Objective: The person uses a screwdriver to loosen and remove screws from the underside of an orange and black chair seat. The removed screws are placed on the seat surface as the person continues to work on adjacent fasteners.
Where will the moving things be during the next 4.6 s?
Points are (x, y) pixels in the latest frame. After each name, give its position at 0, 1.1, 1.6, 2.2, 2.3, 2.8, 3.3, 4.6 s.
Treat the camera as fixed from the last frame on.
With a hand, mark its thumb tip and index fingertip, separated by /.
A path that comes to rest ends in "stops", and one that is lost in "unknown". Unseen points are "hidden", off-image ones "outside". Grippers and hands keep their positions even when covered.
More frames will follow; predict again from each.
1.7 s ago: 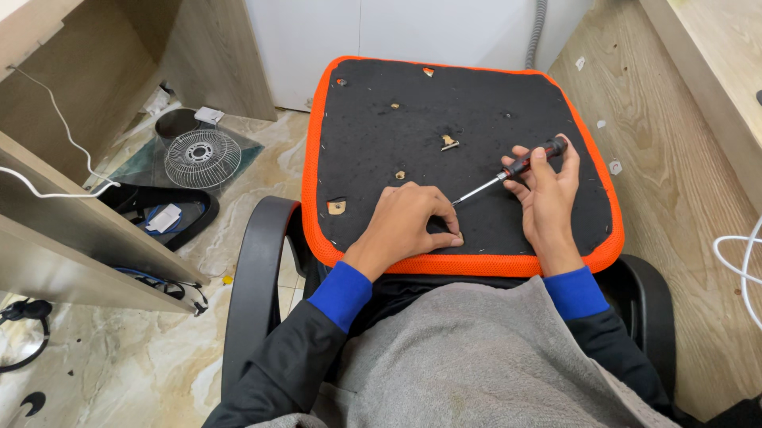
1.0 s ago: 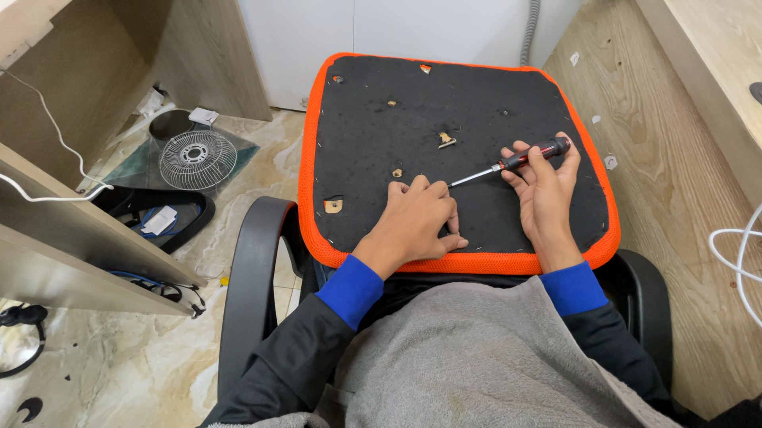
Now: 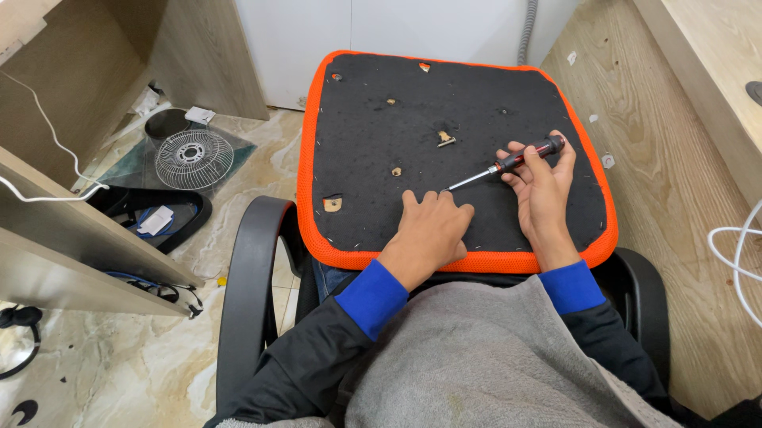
red and black screwdriver: (508, 163) (509, 165) (518, 161) (545, 152) (558, 147) (579, 142) (582, 143) (612, 141)
left hand: (453, 239)/(457, 227) (451, 212)/(467, 189) (436, 192)/(440, 187) (424, 167)/(414, 138) (421, 166)/(411, 133) (449, 161)/(442, 134) (525, 217)/(525, 184) (536, 209)/(523, 173)
right hand: (533, 149)/(555, 132) (533, 149)/(554, 131) (548, 149)/(574, 135) (576, 149)/(602, 148) (585, 148)/(607, 151) (605, 147)/(625, 145) (610, 140)/(635, 135) (619, 150)/(699, 114)

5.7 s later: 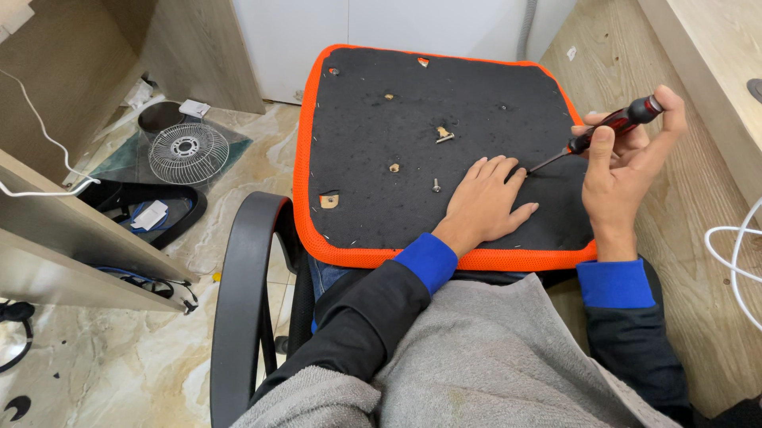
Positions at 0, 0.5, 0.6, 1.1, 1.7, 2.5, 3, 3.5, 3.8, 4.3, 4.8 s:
right hand: (600, 132)/(655, 100) (594, 124)/(632, 96) (600, 129)/(633, 99) (606, 129)/(640, 96) (606, 130)/(652, 101) (612, 132)/(646, 98) (613, 124)/(648, 103) (602, 122)/(647, 87) (608, 123)/(643, 94) (611, 126)/(651, 101) (600, 119)/(636, 90)

